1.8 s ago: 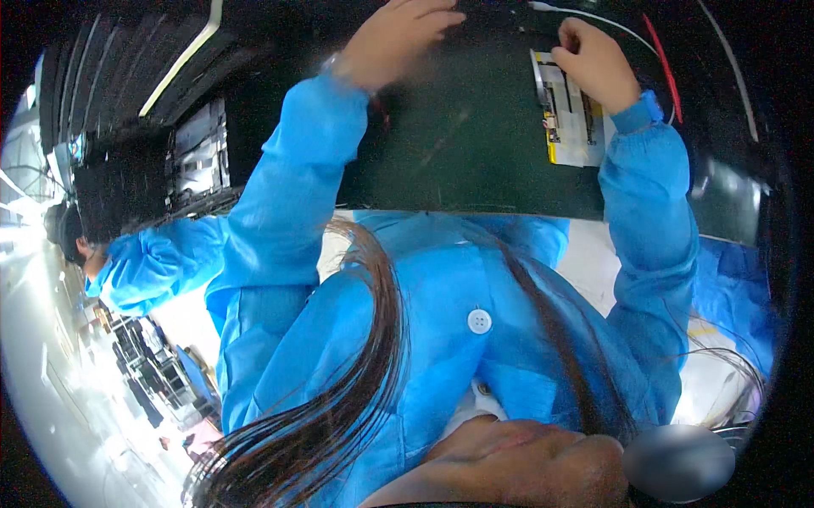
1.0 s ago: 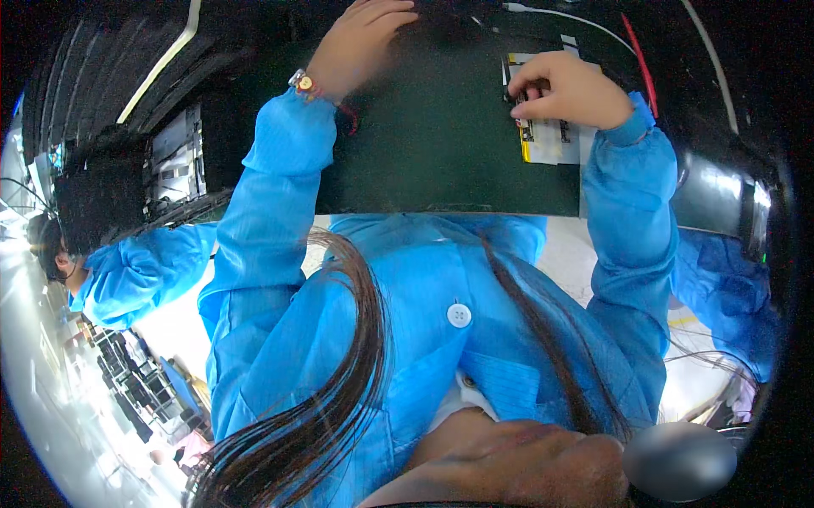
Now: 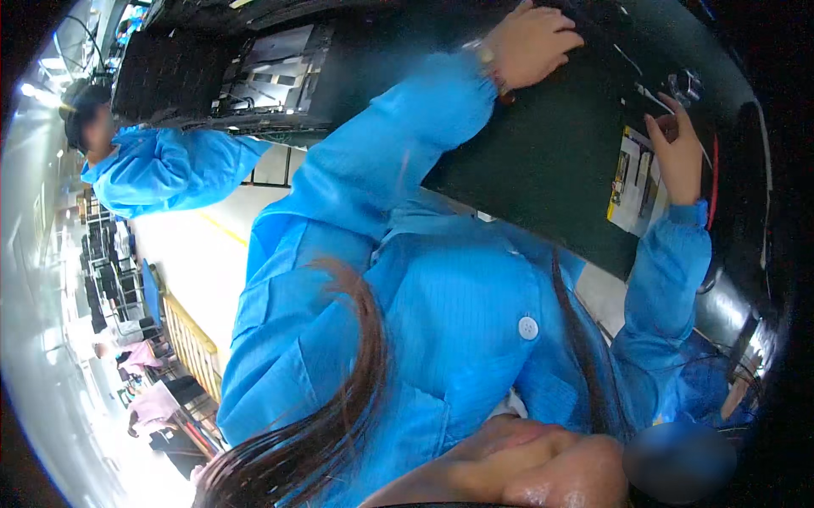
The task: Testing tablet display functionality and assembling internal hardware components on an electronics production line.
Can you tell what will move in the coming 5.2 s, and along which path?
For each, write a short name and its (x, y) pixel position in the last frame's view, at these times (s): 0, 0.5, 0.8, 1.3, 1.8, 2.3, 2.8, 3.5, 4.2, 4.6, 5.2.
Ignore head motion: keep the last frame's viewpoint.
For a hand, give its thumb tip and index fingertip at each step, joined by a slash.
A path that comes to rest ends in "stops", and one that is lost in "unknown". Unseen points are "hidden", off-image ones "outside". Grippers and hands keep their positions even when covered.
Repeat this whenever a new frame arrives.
tablet display panel with flex cables: (273, 74) (273, 74) (273, 74) (258, 73) (383, 93) (488, 151) (476, 166) (442, 198) (487, 130) (486, 138) (481, 129)
left hand: (539, 42)/(545, 26) (315, 113)/(317, 65) (296, 107)/(300, 72) (290, 112)/(286, 82) (228, 152)/(253, 123) (382, 123)/(393, 121) (363, 149)/(359, 128) (368, 204)/(380, 193) (385, 107)/(399, 86) (402, 92)/(393, 91) (500, 193)/(543, 166)
right hand: (648, 114)/(656, 91) (644, 109)/(643, 87) (563, 71)/(557, 56) (290, 62)/(287, 65) (504, 125)/(504, 99) (587, 209)/(599, 176) (606, 191)/(597, 175) (523, 243)/(512, 180) (649, 162)/(647, 145) (629, 154)/(629, 147) (659, 177)/(657, 177)

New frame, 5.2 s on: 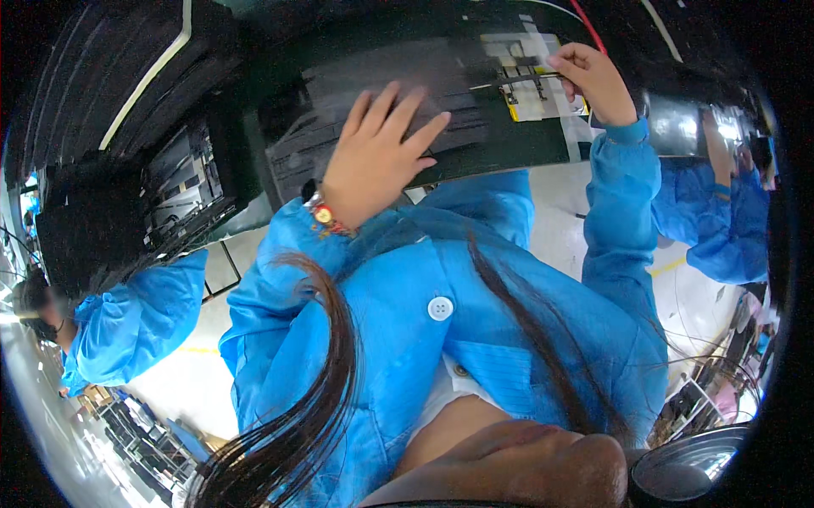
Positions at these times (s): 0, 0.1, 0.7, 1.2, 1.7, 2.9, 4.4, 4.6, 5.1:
tablet display panel with flex cables: (371, 117) (355, 124) (373, 78) stops
left hand: (423, 162)/(445, 113) (402, 158)/(424, 110) (508, 89)/(501, 67) (486, 86)/(484, 76) (488, 89)/(483, 79) (486, 89)/(478, 80) (493, 75)/(492, 57) (502, 76)/(497, 60) (470, 78)/(470, 66)
right hand: (551, 56)/(550, 58) (541, 61)/(539, 60) (508, 75)/(494, 66) (513, 55)/(505, 52) (505, 60)/(496, 54) (513, 79)/(504, 74) (512, 58)/(495, 53) (517, 53)/(496, 43) (505, 46)/(495, 48)

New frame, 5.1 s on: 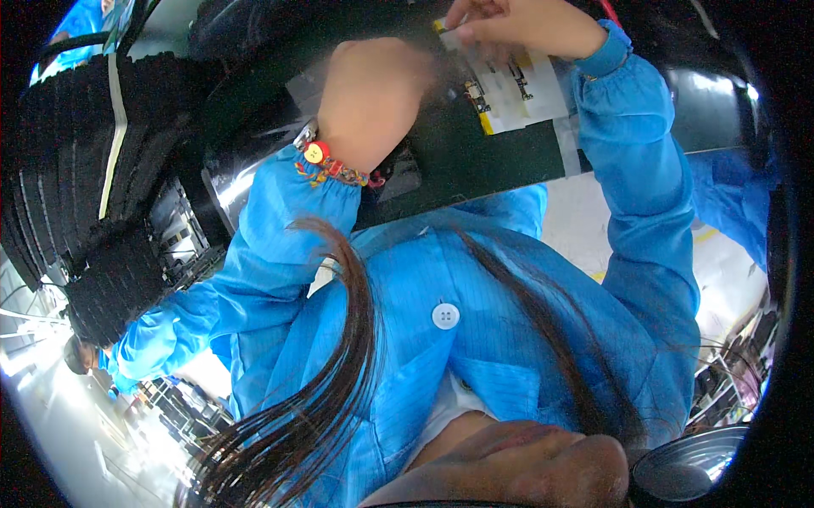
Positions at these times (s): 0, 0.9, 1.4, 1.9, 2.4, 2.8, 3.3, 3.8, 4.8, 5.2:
tablet display panel with flex cables: (290, 124) (290, 124) (290, 124) (290, 124) (290, 124) (290, 124) (290, 124) (290, 124) (290, 124) (303, 166)
left hand: (421, 80)/(420, 61) (419, 80)/(422, 62) (419, 77)/(425, 59) (420, 78)/(425, 59) (422, 80)/(430, 58) (422, 79)/(425, 59) (437, 77)/(434, 58) (437, 77)/(434, 59) (282, 146)/(267, 112) (288, 183)/(276, 161)
right hand: (457, 30)/(449, 31) (455, 30)/(448, 30) (456, 31)/(449, 31) (456, 31)/(449, 31) (462, 50)/(451, 35) (464, 51)/(464, 37) outside stops

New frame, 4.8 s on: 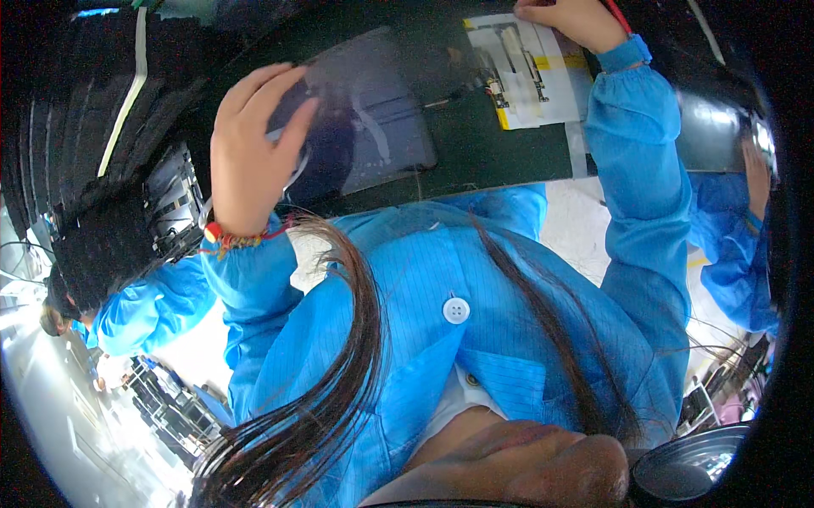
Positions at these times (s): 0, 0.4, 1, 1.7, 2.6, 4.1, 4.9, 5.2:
left hand: (310, 106)/(303, 73) (305, 147)/(299, 123) (492, 106)/(492, 87) (481, 94)/(479, 86) (491, 96)/(479, 85) (498, 105)/(491, 89) (492, 105)/(485, 89) (493, 103)/(482, 88)
right hand: (523, 12)/(527, 14) (524, 11)/(529, 11) (530, 8)/(535, 6) (518, 11)/(522, 10) (518, 13)/(520, 11) (483, 18)/(485, 12) (481, 16)/(480, 9) (479, 14)/(479, 7)

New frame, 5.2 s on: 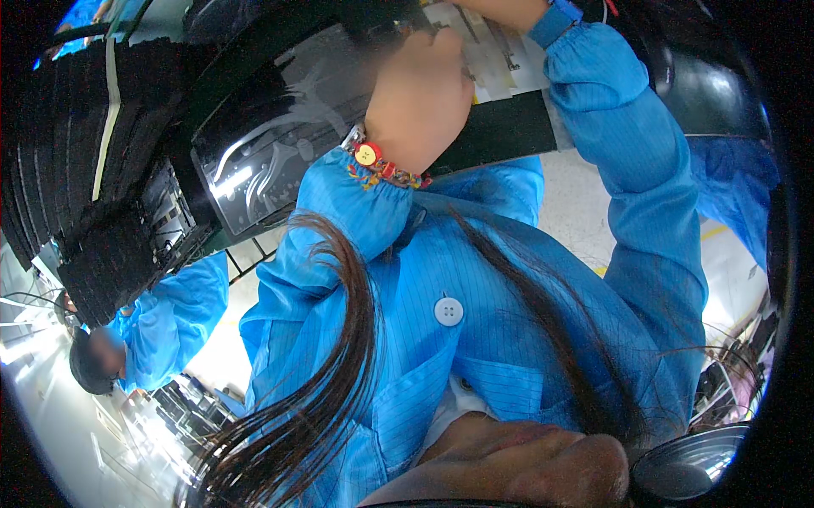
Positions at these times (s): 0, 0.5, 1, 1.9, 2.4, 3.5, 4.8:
left hand: (463, 75)/(449, 61) (452, 68)/(441, 55) (440, 68)/(435, 60) (450, 71)/(449, 67) (443, 60)/(441, 55) (512, 157)/(527, 121) (525, 161)/(535, 124)

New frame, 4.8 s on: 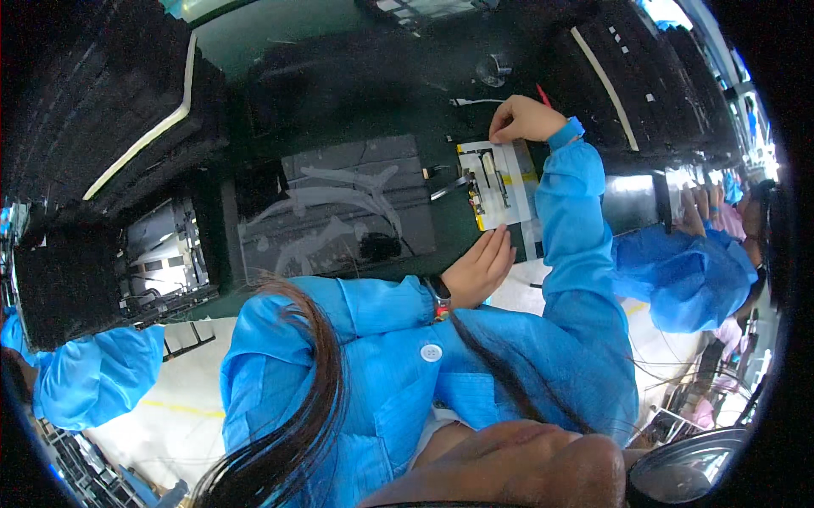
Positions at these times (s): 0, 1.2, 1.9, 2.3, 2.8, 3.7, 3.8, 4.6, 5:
left hand: (498, 272)/(507, 245) (500, 274)/(506, 256) (498, 265)/(499, 248) (498, 269)/(509, 246) (496, 266)/(507, 245) (495, 270)/(509, 246) (495, 270)/(508, 246) (480, 294)/(501, 262) (409, 76)/(410, 62)
right hand: (495, 142)/(495, 137) (387, 12)/(394, 14) (327, 58)/(344, 41) (454, 126)/(454, 120) (489, 190)/(486, 182) (494, 140)/(493, 139) (495, 141)/(494, 140) (482, 139)/(478, 136) (487, 137)/(482, 133)

